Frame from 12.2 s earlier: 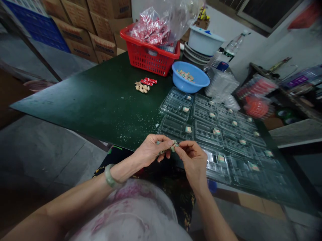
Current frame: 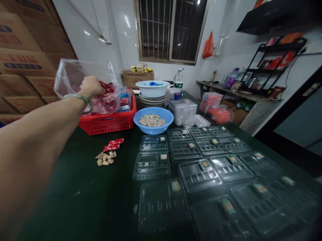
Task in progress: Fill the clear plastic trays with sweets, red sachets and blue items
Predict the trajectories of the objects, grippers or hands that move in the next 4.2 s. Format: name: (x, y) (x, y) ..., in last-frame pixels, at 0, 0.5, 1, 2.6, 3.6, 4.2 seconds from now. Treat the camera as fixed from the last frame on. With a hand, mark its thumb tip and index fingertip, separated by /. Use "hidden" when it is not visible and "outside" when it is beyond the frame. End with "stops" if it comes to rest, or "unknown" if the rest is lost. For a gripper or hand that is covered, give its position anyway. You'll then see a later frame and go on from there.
bunch of red sachets: hidden hidden (146, 186) (183, 173) (177, 184) (186, 199)

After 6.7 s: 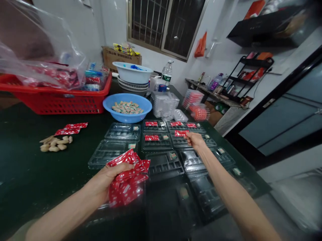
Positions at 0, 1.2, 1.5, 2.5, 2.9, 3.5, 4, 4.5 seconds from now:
bunch of red sachets: (128, 178) (140, 176) (143, 175) (167, 201) (169, 203) (172, 203) (175, 230) (175, 222)
red sachet: hidden (211, 133) (206, 134) (207, 138) stops
red sachet: hidden hidden hidden (164, 171) (202, 146) (216, 155) stops
red sachet: hidden hidden hidden hidden hidden hidden (177, 191) (234, 174)
left hand: (135, 168)/(137, 165) (150, 166)/(148, 166) (153, 164)/(151, 167) (179, 186)/(179, 178) (182, 188)/(180, 185) (182, 187)/(181, 182) (192, 206)/(191, 205) (190, 200)/(188, 192)
right hand: (183, 132)/(185, 137) (213, 130)/(216, 133) (210, 130)/(210, 132) (171, 171)/(170, 172) (209, 146)/(207, 148) (212, 147)/(211, 145) (182, 188)/(182, 191) (242, 173)/(245, 177)

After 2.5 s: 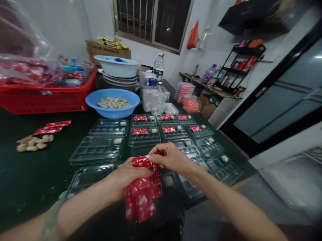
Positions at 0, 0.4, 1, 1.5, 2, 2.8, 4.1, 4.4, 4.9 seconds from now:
bunch of red sachets: (143, 189) (145, 190) (148, 190) (148, 215) (148, 208) (143, 194) (138, 182) (127, 181) (129, 179)
red sachet: (143, 161) (187, 136) (204, 144) stops
red sachet: hidden hidden hidden (153, 177) (221, 161) (220, 165) stops
red sachet: hidden hidden hidden hidden hidden (151, 190) (188, 177) stops
red sachet: hidden hidden hidden hidden hidden hidden (145, 195) (166, 158) (177, 144)
left hand: (156, 174)/(158, 166) (159, 175)/(159, 174) (159, 174)/(160, 171) (167, 192)/(168, 191) (166, 186)/(166, 179) (147, 176)/(140, 154) (143, 168)/(137, 156) (134, 169)/(129, 157) (134, 167)/(131, 153)
right hand: (147, 160)/(148, 161) (193, 135)/(192, 138) (199, 137)/(198, 135) (159, 175)/(160, 178) (228, 159)/(230, 163) (156, 185)/(159, 198) (145, 194)/(152, 206) (176, 160)/(177, 166) (180, 141)/(182, 138)

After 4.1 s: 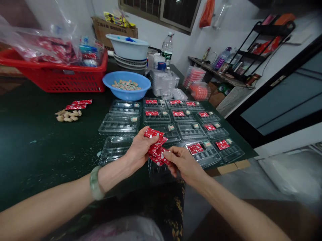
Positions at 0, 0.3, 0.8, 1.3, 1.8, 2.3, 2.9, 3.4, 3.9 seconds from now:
bunch of red sachets: (156, 147) (147, 146) (148, 144) (140, 141) (120, 131) (120, 140) (119, 144) (89, 146) (86, 145)
red sachet: (162, 156) (177, 132) (185, 125) (185, 128) stops
red sachet: hidden hidden hidden (140, 157) (149, 138) (157, 130) stops
red sachet: hidden hidden hidden hidden hidden hidden (152, 142) (161, 158) (152, 164)
left hand: (160, 136)/(154, 128) (152, 137)/(147, 130) (153, 135)/(148, 127) (146, 132)/(137, 125) (125, 127)/(117, 120) (123, 135)/(119, 126) (121, 133)/(119, 129) (89, 140)/(88, 131) (92, 144)/(86, 136)
right hand: (164, 152)/(169, 161) (187, 133)/(187, 139) (189, 122)/(190, 120) (138, 159)/(140, 156) (151, 139)/(149, 140) (160, 126)/(159, 125) (160, 145)/(159, 149) (170, 152)/(169, 151) (106, 146)/(111, 147)

